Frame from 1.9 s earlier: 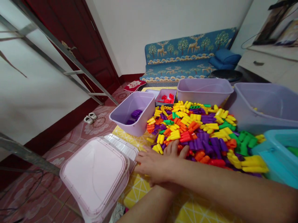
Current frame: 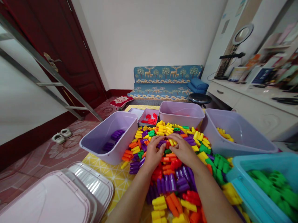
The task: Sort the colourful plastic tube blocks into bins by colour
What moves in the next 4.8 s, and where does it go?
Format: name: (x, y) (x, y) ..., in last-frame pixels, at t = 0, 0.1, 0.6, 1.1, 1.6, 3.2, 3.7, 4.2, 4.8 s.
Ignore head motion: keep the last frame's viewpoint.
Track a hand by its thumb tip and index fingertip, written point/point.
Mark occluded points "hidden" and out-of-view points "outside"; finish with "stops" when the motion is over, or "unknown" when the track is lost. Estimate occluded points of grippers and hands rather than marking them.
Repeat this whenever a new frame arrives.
yellow tube block: (172, 142) (174, 141) (171, 147) (168, 146) (225, 127) hidden hidden hidden hidden
yellow tube block: hidden hidden hidden hidden hidden (259, 155) (254, 140) (249, 128) hidden
purple tube block: hidden hidden hidden hidden hidden (168, 138) (169, 138) (171, 137) (134, 118)
left hand: (165, 144)/(167, 137) (167, 145)/(168, 138) (171, 149)/(171, 139) (169, 148)/(171, 140) (171, 144)/(175, 140) (170, 141)/(170, 142) (171, 142)/(171, 142) (173, 142)/(173, 141) (131, 118)/(141, 120)
right hand: (173, 146)/(166, 137) (173, 144)/(169, 136) (168, 140)/(168, 141) (170, 144)/(168, 141) (219, 132)/(221, 131) (212, 132)/(224, 123) (228, 149)/(236, 142) (227, 140)/(240, 130) (173, 146)/(171, 142)

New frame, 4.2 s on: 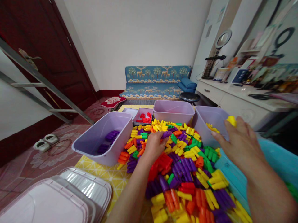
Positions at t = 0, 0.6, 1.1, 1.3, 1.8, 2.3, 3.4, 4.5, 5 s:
purple tube block: (166, 134) (129, 117) hidden hidden hidden hidden hidden hidden hidden
left hand: (168, 139)/(168, 137) (126, 118)/(136, 119) (125, 120)/(133, 119) (159, 149)/(158, 136) (157, 148)/(160, 144) (155, 139)/(158, 137) (152, 135)/(155, 128) (152, 139)/(155, 137) (160, 139)/(167, 138)
right hand: (214, 133)/(224, 123) (168, 142)/(166, 139) (168, 143)/(166, 139) (168, 143)/(166, 139) (170, 147)/(164, 139) (167, 146)/(164, 144) (172, 137)/(171, 134) (166, 149)/(163, 142) (167, 143)/(164, 139)

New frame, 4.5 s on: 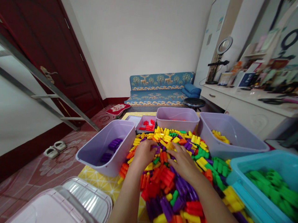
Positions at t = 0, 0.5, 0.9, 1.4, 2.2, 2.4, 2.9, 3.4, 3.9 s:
left hand: (154, 148)/(158, 146) (163, 149)/(170, 147) (161, 141)/(159, 138) (164, 142)/(162, 141) (160, 141)/(160, 141) (155, 147)/(157, 145) (158, 158)/(158, 148) (163, 152)/(167, 141) (172, 170)/(174, 160)
right hand: (170, 159)/(167, 151) (171, 153)/(167, 148) (173, 149)/(173, 145) (178, 144)/(178, 138) (204, 137)/(203, 134) (184, 143)/(182, 141) (190, 166)/(182, 151) (170, 155)/(168, 138) (177, 171)/(176, 165)

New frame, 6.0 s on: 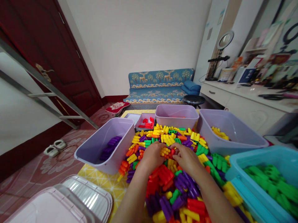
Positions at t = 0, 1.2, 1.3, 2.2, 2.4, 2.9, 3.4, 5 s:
left hand: (165, 158)/(168, 148) (170, 159)/(170, 155) (171, 155)/(168, 146) (163, 164)/(164, 150) (160, 157)/(166, 152) (165, 150)/(165, 138) (167, 151)/(166, 139) (168, 164)/(167, 139)
right hand: (176, 156)/(170, 150) (175, 148)/(173, 143) (173, 148)/(172, 140) (172, 163)/(168, 155) (170, 164)/(166, 154) (173, 144)/(172, 143) (172, 146)/(170, 145) (169, 157)/(168, 136)

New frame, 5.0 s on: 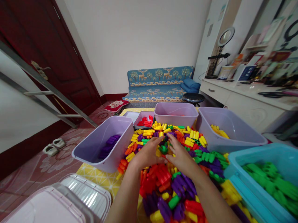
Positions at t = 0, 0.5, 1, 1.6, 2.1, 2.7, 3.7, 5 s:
green tube block: hidden hidden hidden (170, 146) (187, 131) hidden hidden hidden
left hand: (167, 163)/(166, 137) (162, 157)/(162, 150) (155, 143)/(156, 140) (165, 152)/(167, 145) (166, 154)/(171, 143) (165, 153)/(170, 145) (156, 139)/(150, 130) (162, 149)/(168, 147)
right hand: (168, 155)/(166, 134) (175, 152)/(169, 139) (174, 150)/(170, 143) (173, 153)/(168, 145) (193, 134)/(192, 129) (255, 139)/(244, 127) (177, 149)/(173, 142) (180, 143)/(179, 138)

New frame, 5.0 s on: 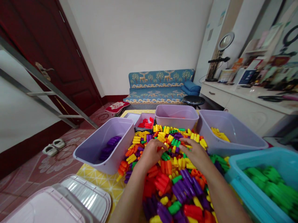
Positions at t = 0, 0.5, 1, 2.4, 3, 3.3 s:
green tube block: (176, 143) (176, 143) (170, 142) (163, 142) (171, 145) (195, 132)
left hand: (163, 151)/(169, 149) (163, 151)/(170, 150) (165, 149)/(169, 138) (165, 140)/(163, 137) (170, 142)/(170, 141) (167, 141)/(168, 141)
right hand: (180, 145)/(179, 140) (170, 154)/(171, 147) (174, 144)/(173, 142) (169, 148)/(167, 145) (168, 150)/(167, 148) (191, 136)/(190, 137)

